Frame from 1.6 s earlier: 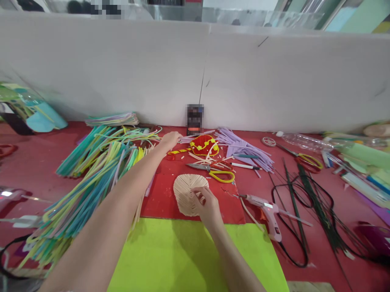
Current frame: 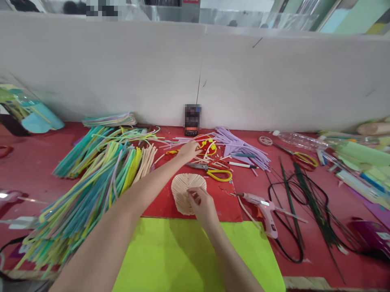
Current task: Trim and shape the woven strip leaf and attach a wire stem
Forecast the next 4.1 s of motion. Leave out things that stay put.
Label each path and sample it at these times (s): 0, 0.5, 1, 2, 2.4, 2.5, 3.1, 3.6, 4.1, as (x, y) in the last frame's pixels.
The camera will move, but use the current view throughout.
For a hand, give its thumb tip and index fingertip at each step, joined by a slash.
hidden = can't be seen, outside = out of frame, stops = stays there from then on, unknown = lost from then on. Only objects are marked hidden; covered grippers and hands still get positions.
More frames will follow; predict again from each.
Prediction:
red and yellow pipe-cleaner fan: (204, 148) (204, 148) (203, 146) (205, 138) (206, 127) (212, 139) (219, 163) (216, 168) (213, 169)
left hand: (201, 150)/(199, 148) (204, 150)/(206, 150) (198, 146)/(198, 147) (186, 143)/(189, 139) (186, 141)/(190, 138) (189, 146)/(193, 141) (194, 162)/(197, 160) (189, 139)/(190, 136) unknown
right hand: (191, 195)/(187, 193) (190, 196)/(185, 195) (191, 197)/(186, 195) (188, 196)/(185, 195) (191, 192)/(189, 189) (195, 188)/(195, 180) (224, 181)/(224, 181) (223, 181)/(223, 176) (221, 182)/(221, 176)

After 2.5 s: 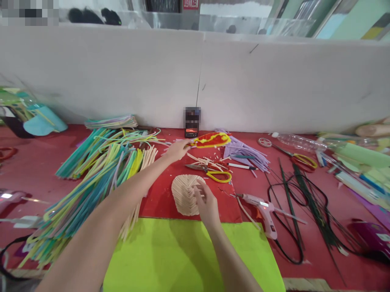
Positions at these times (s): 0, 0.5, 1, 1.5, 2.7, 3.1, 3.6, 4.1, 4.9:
red and yellow pipe-cleaner fan: (211, 141) (218, 164) (215, 168) (214, 168) (209, 168) (208, 168) (212, 172) (202, 180) (201, 168)
small bunch of lilac pipe cleaners: (194, 141) (194, 141) (197, 140) hidden (200, 141) (199, 141) (159, 200) stops
left hand: (189, 147)/(193, 143) (194, 163)/(197, 161) (189, 141)/(191, 138) unknown
right hand: (195, 188)/(195, 181) (224, 182)/(224, 182) (222, 182)/(222, 177) (221, 182)/(221, 177) (217, 182)/(216, 177) (217, 181)/(216, 176) (223, 181)/(222, 177) (218, 183)/(216, 180) (224, 186)/(213, 192)

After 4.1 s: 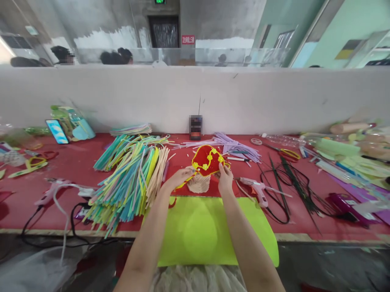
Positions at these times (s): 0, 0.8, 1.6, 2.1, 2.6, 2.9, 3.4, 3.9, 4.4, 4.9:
red and yellow pipe-cleaner fan: (208, 160) (206, 153) (195, 146) (203, 150) (210, 156) (202, 162) (202, 160) (201, 160) (202, 159) (207, 158)
left hand: (195, 174)/(196, 178) (198, 174)/(199, 170) (195, 170)/(193, 167) (193, 171)/(192, 166) (196, 171)/(198, 171) (194, 168)/(195, 174) (196, 170)/(197, 173) (199, 173)/(199, 170) (197, 171)/(199, 170) (185, 166)/(188, 170)
right hand: (219, 164)/(218, 164) (224, 163)/(216, 170) (196, 178)/(192, 172) (208, 170)/(203, 165) (215, 167)/(214, 169) (210, 169)/(208, 169) (207, 170)/(205, 167) (204, 173)/(203, 168) (203, 175)/(203, 169) (211, 169)/(211, 167)

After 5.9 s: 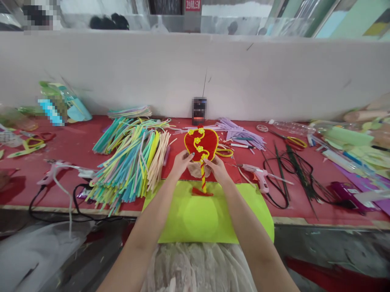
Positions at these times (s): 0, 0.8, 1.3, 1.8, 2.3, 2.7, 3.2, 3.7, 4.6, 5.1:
red and yellow pipe-cleaner fan: (201, 144) (200, 144) (192, 140) (203, 139) (180, 137) (178, 136) (175, 140) stops
left hand: (194, 154)/(194, 155) (194, 153)/(195, 150) (188, 150)/(188, 146) (180, 148)/(185, 149) unknown
right hand: (205, 160)/(205, 155) (209, 156)/(203, 157) (199, 163)/(197, 163) (200, 154)/(200, 156) (176, 148)/(175, 153) (174, 147)/(172, 151) (215, 142)/(213, 143) (275, 159)/(277, 158) (252, 139)/(252, 139) (203, 142)/(205, 144)

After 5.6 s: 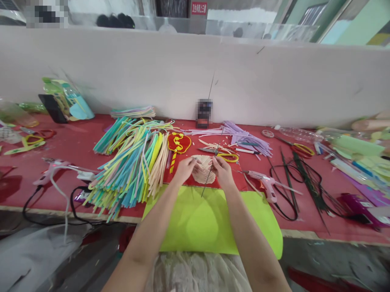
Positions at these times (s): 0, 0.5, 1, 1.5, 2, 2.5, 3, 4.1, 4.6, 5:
red and yellow pipe-cleaner fan: (179, 143) (179, 143) (188, 128) (194, 134) (196, 133) (192, 149) (186, 146) (179, 134) (192, 151) (192, 149)
left hand: (197, 160)/(200, 164) (176, 160)/(173, 159) (183, 153)/(183, 155) (193, 156)/(193, 156) (197, 158)/(196, 158) (197, 158)/(199, 160) (200, 157)/(196, 161) (196, 154)/(195, 158) (197, 154)/(201, 157) (199, 156)/(202, 158)
right hand: (214, 159)/(212, 158) (210, 162)/(207, 161) (214, 160)/(213, 162) (216, 159)/(217, 162) (216, 159)/(216, 161) (214, 159)/(214, 163) (204, 165)/(204, 171) (203, 167)/(204, 172) (213, 161)/(211, 165) (213, 161)/(210, 165)

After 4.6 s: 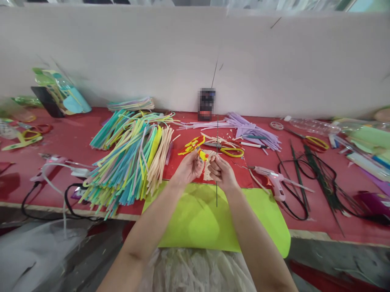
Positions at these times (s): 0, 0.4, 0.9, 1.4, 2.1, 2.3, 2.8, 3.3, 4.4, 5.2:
red and yellow pipe-cleaner fan: (192, 146) (193, 144) (187, 146) (180, 146) (189, 144) (190, 149) (180, 145) (204, 150) (201, 157) (201, 159)
thin dark green wire stem: (217, 163) (216, 162) (221, 150) (227, 140) hidden hidden hidden hidden hidden hidden
left hand: (198, 149)/(202, 152) (200, 151)/(203, 154) (201, 150)/(202, 156) (195, 147)/(195, 150) (209, 155)/(209, 158) (207, 160)/(205, 166) (200, 177)/(204, 168) (210, 175)/(210, 166) (214, 175)/(214, 170) (213, 175)/(211, 171)
right hand: (215, 156)/(213, 161) (215, 157)/(212, 161) (212, 160)/(212, 159) (222, 155)/(218, 152) (210, 157)/(204, 153) (210, 157)/(202, 157) (196, 166)/(185, 163) (207, 167)/(195, 160) (217, 173)/(206, 159) (216, 174)/(206, 164)

